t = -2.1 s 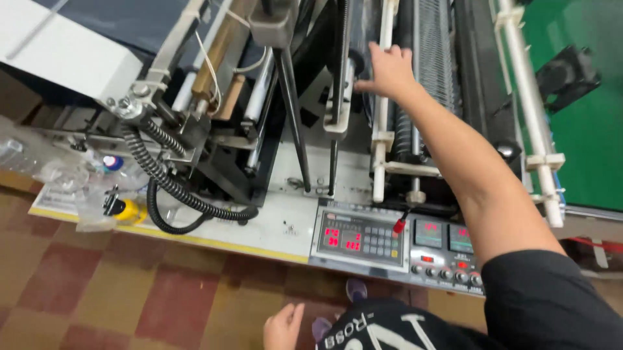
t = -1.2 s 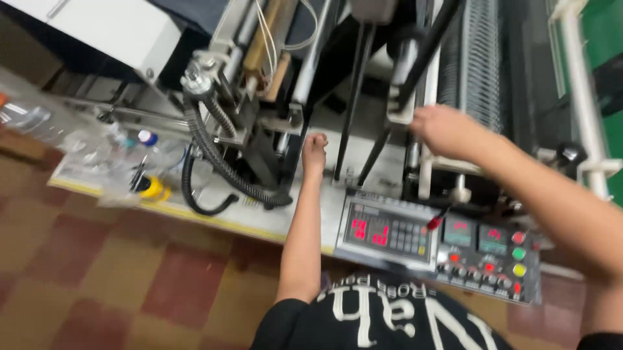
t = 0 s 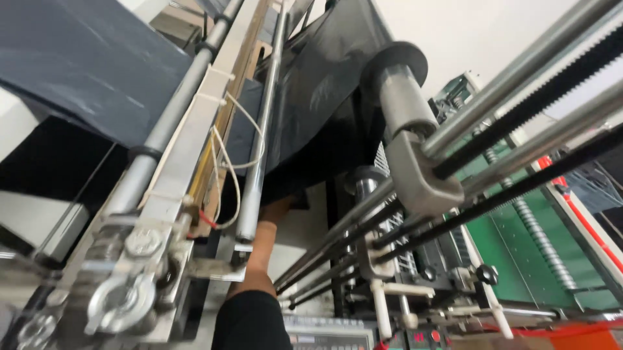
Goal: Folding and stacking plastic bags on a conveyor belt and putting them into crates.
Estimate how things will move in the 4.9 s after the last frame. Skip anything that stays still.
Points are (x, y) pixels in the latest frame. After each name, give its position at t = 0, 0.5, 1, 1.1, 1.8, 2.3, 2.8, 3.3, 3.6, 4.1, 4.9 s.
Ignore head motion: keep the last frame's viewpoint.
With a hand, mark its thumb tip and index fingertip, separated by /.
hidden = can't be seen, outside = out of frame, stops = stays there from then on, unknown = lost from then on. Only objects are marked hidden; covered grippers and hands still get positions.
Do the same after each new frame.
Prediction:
black plastic scraps: (300, 201) (330, 309) outside outside outside outside outside outside stops
left hand: (284, 188)/(283, 182) (257, 226)/(251, 222) outside outside outside outside outside outside outside outside outside

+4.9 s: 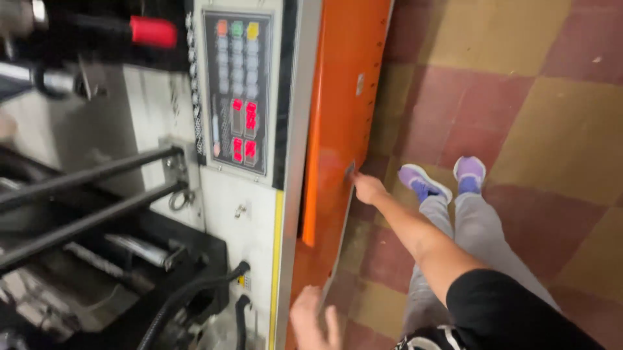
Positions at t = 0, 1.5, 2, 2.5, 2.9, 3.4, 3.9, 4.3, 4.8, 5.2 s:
orange cabinet door: (341, 97) outside outside outside outside (478, 33) (339, 77) (320, 87) (303, 113) (307, 97)
right hand: (364, 188)/(353, 175) (296, 52)/(305, 49) (296, 45)/(302, 42) (313, 51)/(322, 59) (511, 109)/(526, 71) (613, 149)/outside (331, 212)/(346, 208) (307, 192)/(309, 192) (280, 204)/(272, 208) (352, 220)/(347, 211)

